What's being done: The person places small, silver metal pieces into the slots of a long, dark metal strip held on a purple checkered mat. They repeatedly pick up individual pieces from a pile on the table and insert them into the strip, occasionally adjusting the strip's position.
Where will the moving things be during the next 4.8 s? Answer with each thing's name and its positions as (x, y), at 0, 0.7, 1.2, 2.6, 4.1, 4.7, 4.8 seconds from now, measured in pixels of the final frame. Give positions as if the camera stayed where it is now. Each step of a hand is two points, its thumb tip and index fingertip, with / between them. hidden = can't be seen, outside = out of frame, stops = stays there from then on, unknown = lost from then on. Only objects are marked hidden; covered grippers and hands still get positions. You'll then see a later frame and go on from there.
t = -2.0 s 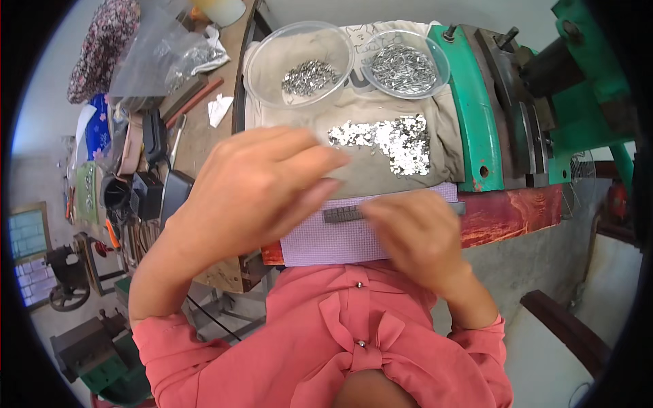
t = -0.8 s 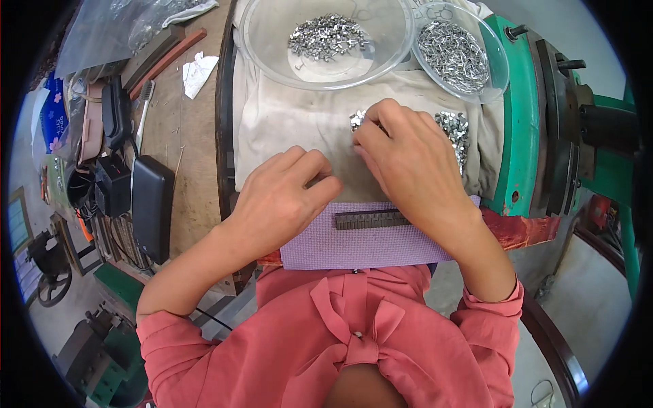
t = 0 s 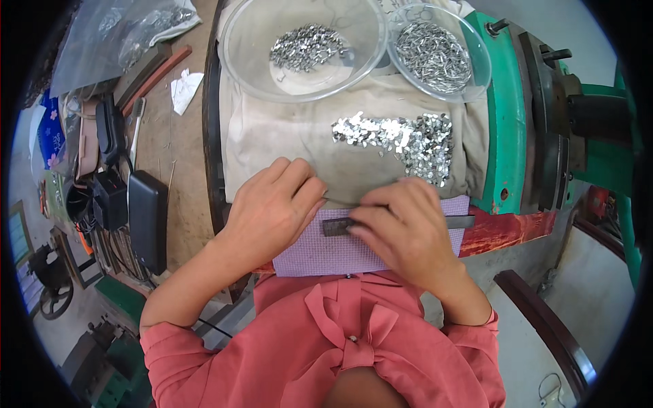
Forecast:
left hand: (312, 203)/(312, 191) (317, 192)/(319, 185) (410, 98)/(424, 81) (340, 173)/(351, 145) (326, 170)/(329, 157) (327, 162)/(325, 154) (327, 161)/(323, 153)
right hand: (365, 231)/(364, 216) (382, 165)/(386, 159) (382, 168)/(384, 157) (386, 223)/(386, 209) (390, 204)/(391, 198) (373, 159)/(371, 147) (370, 157)/(369, 146)

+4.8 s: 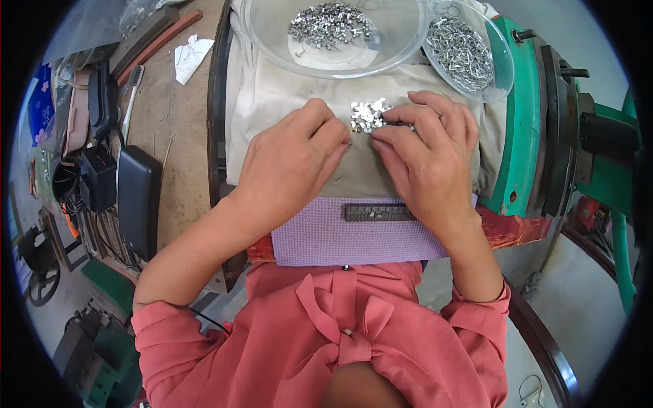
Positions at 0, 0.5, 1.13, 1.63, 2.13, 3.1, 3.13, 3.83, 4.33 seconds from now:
thin metal pin: hidden hidden hidden (335, 193) (333, 181) (339, 179) (340, 178) (324, 197) hidden
left hand: (340, 147)/(337, 138) (335, 219)/(339, 209) (344, 227)/(346, 210) (330, 204)/(332, 188) (320, 188)/(323, 173) (297, 203)/(295, 192) (296, 203)/(295, 192) (298, 203)/(303, 192) (304, 200)/(305, 190)
right hand: (384, 146)/(386, 134) (384, 142)/(389, 136) (386, 175)/(392, 168) (371, 226)/(373, 221) (370, 195)/(370, 185) (352, 184)/(354, 174) (357, 183)/(359, 174) (346, 197)/(348, 185) (372, 177)/(375, 168)

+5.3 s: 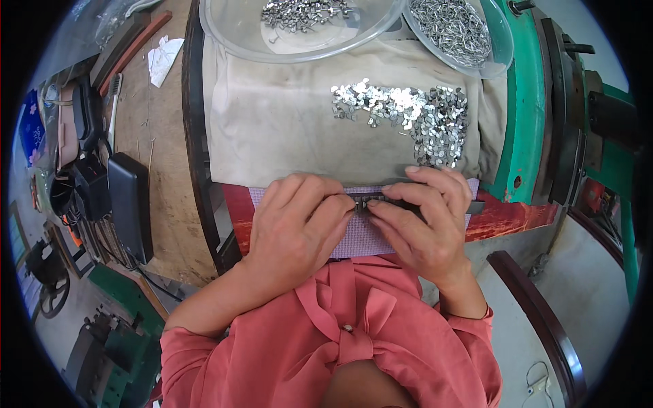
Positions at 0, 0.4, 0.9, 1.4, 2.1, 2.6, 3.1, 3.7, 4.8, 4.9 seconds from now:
left hand: (342, 216)/(345, 204) (346, 212)/(350, 203) (326, 191)/(333, 182) (326, 175)/(326, 165) (338, 213)/(341, 201) (344, 211)/(344, 200) (350, 217)/(348, 203) (358, 212)/(360, 202) (356, 214)/(355, 198) (357, 213)/(355, 199)
right hand: (378, 220)/(379, 208) (378, 215)/(379, 208) (379, 170)/(388, 160) (379, 198)/(381, 191) (369, 211)/(373, 208) (393, 159)/(397, 149) (393, 165)/(398, 157) (391, 208)/(394, 198) (392, 198)/(394, 187) (391, 208)/(392, 197)

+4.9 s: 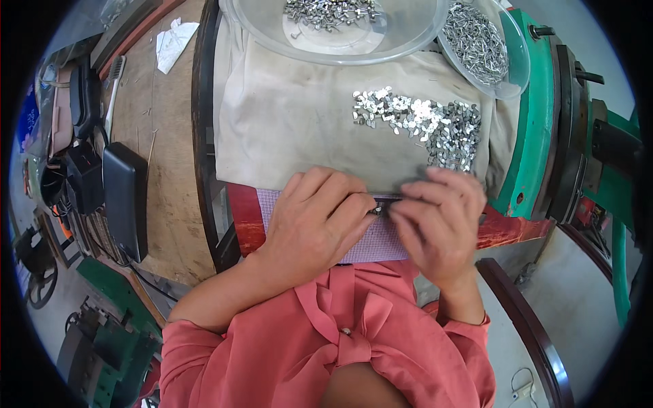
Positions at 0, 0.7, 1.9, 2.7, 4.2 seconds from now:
left hand: (363, 218)/(364, 205) (327, 212)/(330, 198) (319, 159)/(319, 147) (325, 154)/(318, 145) (357, 206)/(360, 199)
right hand: (397, 215)/(401, 206) (382, 136)/(384, 125) (383, 143)/(382, 129) (374, 134)/(378, 129) (403, 135)/(411, 127)

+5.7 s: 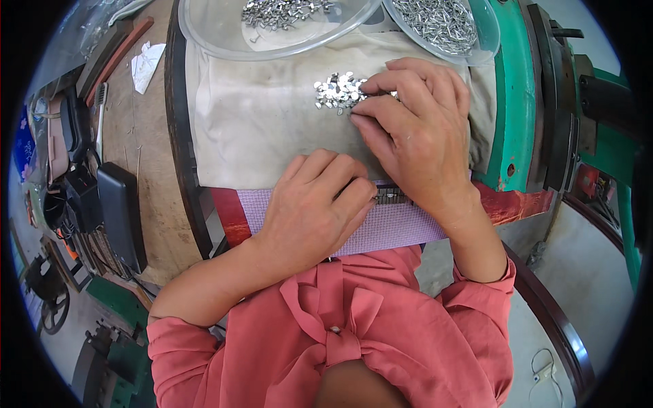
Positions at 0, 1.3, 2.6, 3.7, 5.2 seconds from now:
dark slotted metal strip: (382, 195) (377, 196) (369, 193) (372, 192) (368, 196)
left hand: (362, 204)/(362, 196) (357, 209)/(359, 190) (356, 202)/(353, 180) (356, 198)/(353, 181) (331, 212)/(327, 192)
right hand: (366, 118)/(369, 112) (403, 207)/(404, 198) (394, 188)/(400, 183) (394, 196)/(396, 189) (402, 210)/(404, 199)

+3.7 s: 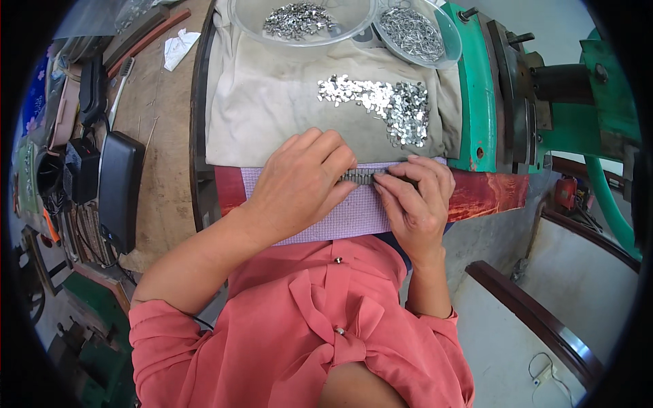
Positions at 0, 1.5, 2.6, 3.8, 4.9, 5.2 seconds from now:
dark slotted metal strip: (361, 176) (357, 180) (351, 177) (344, 167) stops
left hand: (346, 186)/(345, 167) (324, 197)/(322, 175) (306, 193)/(307, 178) (295, 182)/(302, 160) (285, 159)/(285, 151) (284, 156)/(284, 148)
right hand: (379, 188)/(382, 178) (388, 199)/(389, 185) (385, 188)/(390, 178) (375, 185)/(385, 165) (413, 29)/(411, 31) (406, 24)/(405, 25)

